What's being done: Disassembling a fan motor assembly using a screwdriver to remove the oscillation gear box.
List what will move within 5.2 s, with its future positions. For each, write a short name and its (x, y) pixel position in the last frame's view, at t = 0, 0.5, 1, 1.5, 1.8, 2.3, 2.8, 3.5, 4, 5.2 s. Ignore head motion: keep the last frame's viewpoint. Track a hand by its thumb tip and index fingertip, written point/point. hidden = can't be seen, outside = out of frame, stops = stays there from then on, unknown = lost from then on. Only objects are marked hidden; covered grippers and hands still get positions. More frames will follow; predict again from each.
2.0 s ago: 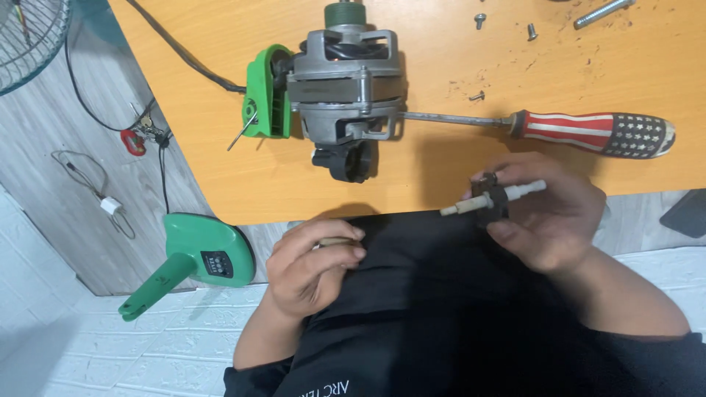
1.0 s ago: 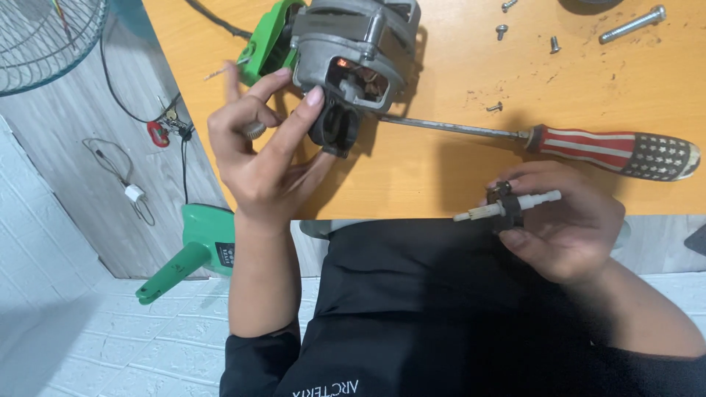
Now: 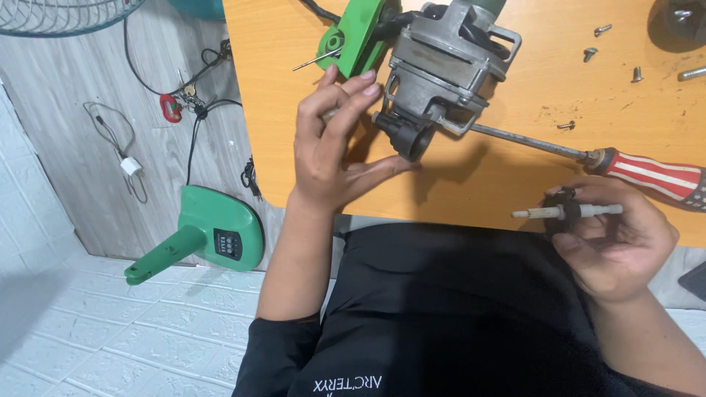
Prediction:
white gear shaft with black cap: (566, 211) (531, 228) (496, 263) (479, 275) (472, 269) (466, 261) (476, 244) (494, 251) (478, 252) (483, 234)
small white plastic gear: (329, 115) (365, 232) (428, 264) (421, 253) (425, 259) (438, 262) (446, 253) (403, 282) (421, 247) (464, 235)
left hand: (420, 164)/(368, 93) (373, 254)/(359, 219) (428, 285)/(416, 250) (414, 270)/(406, 240) (421, 279)/(409, 247) (438, 284)/(418, 257) (443, 273)/(436, 241) (408, 295)/(390, 268) (424, 257)/(406, 240) (433, 253)/(424, 220)
right hand: (555, 229)/(579, 198) (531, 258)/(541, 210) (490, 287)/(505, 247) (472, 292)/(491, 259) (467, 290)/(485, 256) (458, 282)/(464, 244) (477, 269)/(478, 228) (505, 277)/(500, 232) (471, 269)/(487, 237) (485, 260)/(488, 220)

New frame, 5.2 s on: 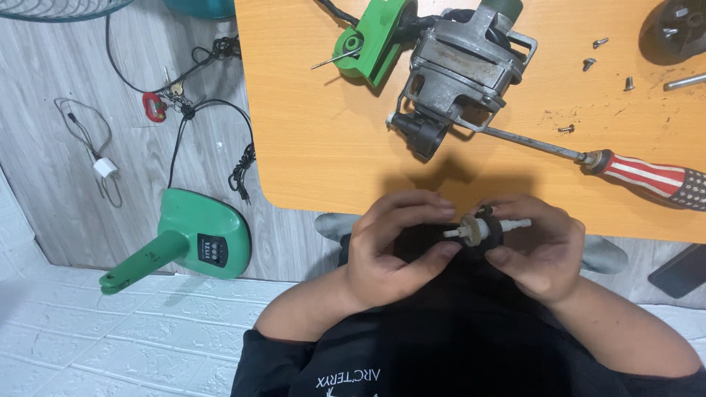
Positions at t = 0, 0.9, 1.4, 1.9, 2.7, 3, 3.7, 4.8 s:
white gear shaft with black cap: (490, 228) (498, 229) (474, 166) (462, 152) (453, 145) (457, 146) (450, 145) (459, 140)
small white plastic gear: (472, 230) (479, 230) (457, 160) (447, 145) hidden hidden hidden hidden
left hand: (454, 243)/(446, 211) (457, 252)/(446, 218) (440, 165)/(415, 117) (441, 168)/(423, 125) (453, 171)/(416, 121) (448, 163)/(419, 121) (436, 156)/(414, 125) (447, 160)/(418, 119)
right hand: (493, 253)/(494, 216) (496, 255)/(504, 218) (463, 178)/(486, 155) (456, 161)/(476, 140) (453, 161)/(462, 136) (458, 155)/(469, 137) (450, 158)/(459, 142) (474, 125)/(480, 121)

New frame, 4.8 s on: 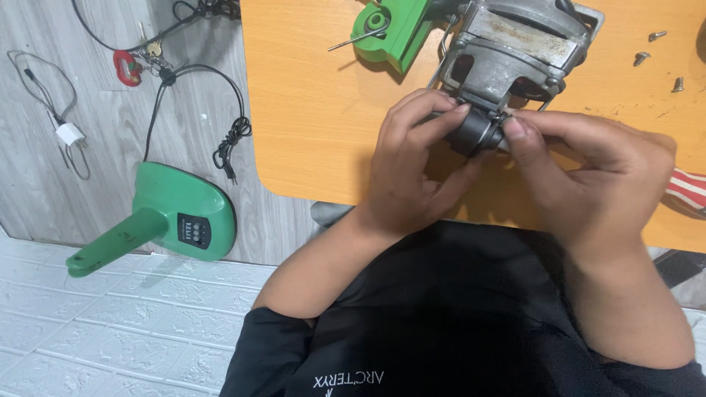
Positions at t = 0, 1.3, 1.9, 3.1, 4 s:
metal fan motor with green bracket: (516, 50) (503, 52) (494, 60) stops
white gear shaft with black cap: (495, 135) (483, 144) (477, 149) (493, 159) (496, 155)
left hand: (482, 157)/(458, 109) (475, 160)/(449, 116) (464, 159)/(443, 126) (491, 154)/(495, 128) (489, 144)/(498, 116)
right hand: (516, 119)/(522, 115) (489, 110)/(507, 115) (478, 116)/(495, 119) (480, 138)/(551, 112) (484, 129)/(548, 110)

